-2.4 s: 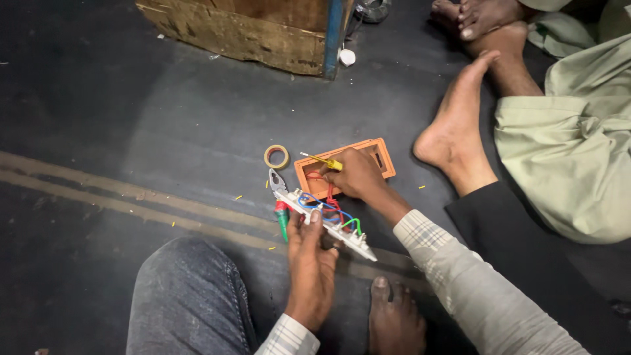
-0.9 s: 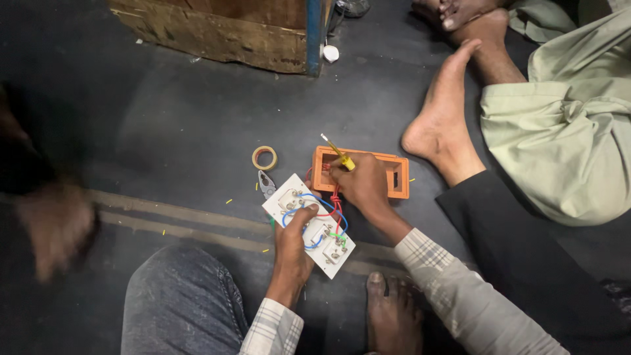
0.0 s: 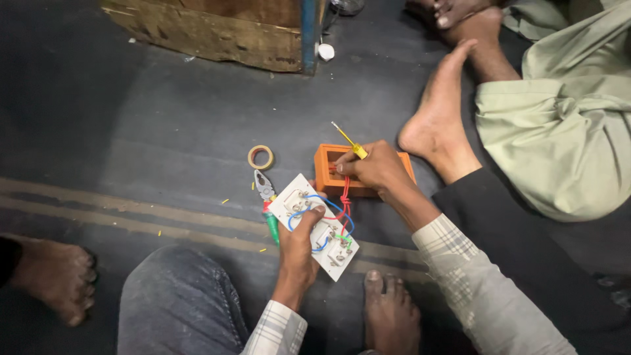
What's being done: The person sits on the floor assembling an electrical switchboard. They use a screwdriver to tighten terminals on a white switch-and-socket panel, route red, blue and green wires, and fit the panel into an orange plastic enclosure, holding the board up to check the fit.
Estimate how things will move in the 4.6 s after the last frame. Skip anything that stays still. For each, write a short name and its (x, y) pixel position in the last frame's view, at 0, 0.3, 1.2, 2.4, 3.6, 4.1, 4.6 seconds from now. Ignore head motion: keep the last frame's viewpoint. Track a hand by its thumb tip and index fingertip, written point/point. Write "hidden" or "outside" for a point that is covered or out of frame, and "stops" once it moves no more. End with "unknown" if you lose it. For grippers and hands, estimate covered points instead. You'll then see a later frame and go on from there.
white switch-and-socket panel: (314, 227) (311, 227) (310, 231) (324, 214) (376, 157) (372, 158) (380, 147)
orange plastic enclosure: (364, 171) (363, 173) (360, 179) (360, 175) (360, 175) (360, 187) (354, 175)
yellow screwdriver: (353, 144) (350, 149) (328, 168) (365, 226) (414, 148) (397, 162) (407, 157)
left hand: (319, 209)/(312, 184) (318, 212)/(312, 183) (310, 212)/(305, 198) (296, 197)/(319, 196) (310, 175)/(307, 165) (306, 178)/(302, 177) (294, 174)/(296, 173)
right hand: (340, 169)/(340, 165) (339, 170)/(339, 166) (326, 183)/(326, 176) (349, 246)/(340, 191) (396, 165)/(392, 170) (393, 203)/(401, 169) (392, 188)/(394, 148)

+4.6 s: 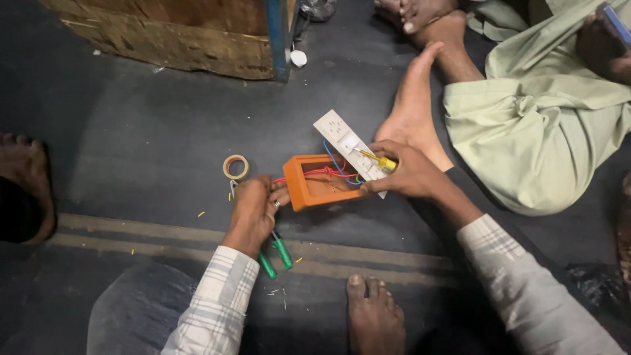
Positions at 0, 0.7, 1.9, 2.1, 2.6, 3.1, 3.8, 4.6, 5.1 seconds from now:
white switch-and-socket panel: (352, 152) (344, 153) (336, 191) (343, 192) (326, 204) (327, 203) (326, 202) (315, 215) (338, 185)
orange plastic enclosure: (328, 180) (317, 167) (337, 195) (341, 196) (326, 201) (320, 203) (329, 203) (325, 197) (339, 198)
yellow screwdriver: (379, 160) (365, 170) (336, 212) (344, 218) (328, 207) (330, 212) (338, 212) (339, 214) (357, 189)
left hand: (270, 182)/(272, 180) (265, 163)/(274, 147) (261, 194)/(271, 188) (263, 199)/(273, 191) (261, 195)/(269, 191) (259, 196)/(266, 193) (259, 196)/(267, 193) (265, 194)/(272, 192) (296, 188)/(284, 191)
right hand: (366, 191)/(366, 152) (339, 192)/(360, 154) (312, 216)/(350, 207) (313, 213)/(347, 218) (350, 227)/(311, 180) (342, 223)/(315, 172) (343, 189)/(304, 173) (339, 241)/(331, 177) (347, 222)/(352, 161)

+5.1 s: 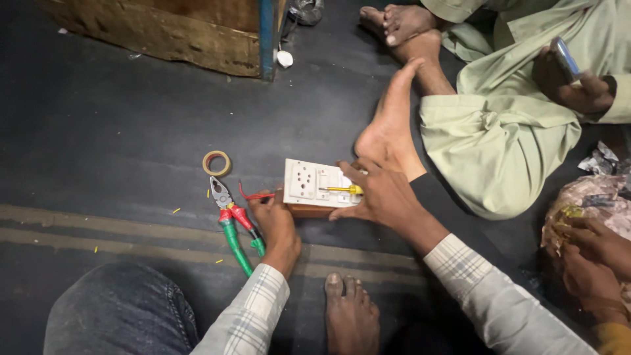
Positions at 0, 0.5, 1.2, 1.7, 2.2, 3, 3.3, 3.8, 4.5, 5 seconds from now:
white switch-and-socket panel: (326, 184) (329, 190) (344, 190) (346, 193) (346, 198) (334, 221) (341, 230) (342, 229) (357, 227) (353, 227)
orange plastic enclosure: (326, 197) (329, 193) (343, 194) (341, 195) (342, 201) (332, 217) (339, 221) (343, 221) (356, 226) (353, 224)
yellow screwdriver: (344, 189) (345, 196) (362, 191) (363, 187) (395, 185) (408, 204) (406, 207) (412, 213) (423, 216) (415, 216)
left hand: (281, 187)/(269, 190) (289, 178)/(270, 184) (309, 179)/(282, 186) (302, 189)/(303, 176) (307, 197)/(299, 180) (290, 216)/(294, 197) (293, 218)/(299, 190) (295, 214)/(299, 188) (314, 210)/(311, 197) (329, 211)/(312, 194)
right hand: (333, 221)/(340, 162) (336, 227)/(340, 169) (355, 221)/(357, 169) (354, 225)/(356, 169) (366, 203)/(383, 166) (375, 215)/(378, 213) (381, 224)/(379, 205) (383, 228)/(384, 213) (393, 234)/(393, 212) (379, 241)/(381, 214)

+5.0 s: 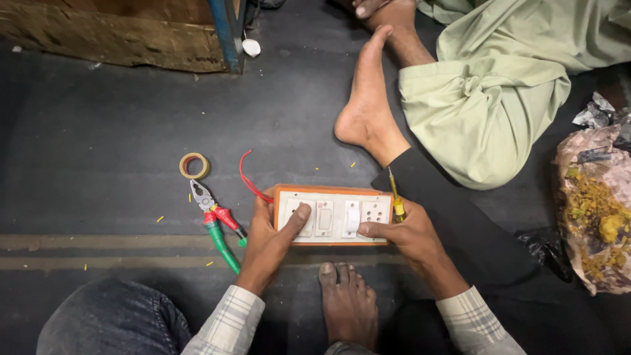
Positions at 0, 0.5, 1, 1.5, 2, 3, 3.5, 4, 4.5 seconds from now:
white switch-and-socket panel: (334, 217) (333, 219) (330, 226) (329, 224) (146, 193) (186, 193) (211, 202) (255, 213) (258, 216)
orange plastic enclosure: (333, 214) (332, 214) (329, 218) (329, 221) (146, 194) (184, 193) (206, 200) (248, 209) (252, 211)
yellow screwdriver: (396, 198) (400, 198) (410, 197) (414, 189) (411, 182) (245, 303) (370, 172) (357, 168) (356, 165)
left hand: (305, 205)/(289, 189) (307, 214)/(288, 189) (303, 223)/(283, 192) (303, 225)/(286, 198) (116, 210)/(97, 189) (162, 203)/(125, 198) (191, 214)/(150, 199) (237, 218)/(197, 198) (244, 221)/(201, 199)
right hand: (362, 228)/(363, 199) (369, 224)/(367, 202) (377, 224)/(376, 204) (376, 218)/(374, 204) (392, 176)/(384, 191) (267, 301)/(250, 289) (327, 187)/(331, 179) (310, 176)/(311, 165) (310, 178)/(313, 169)

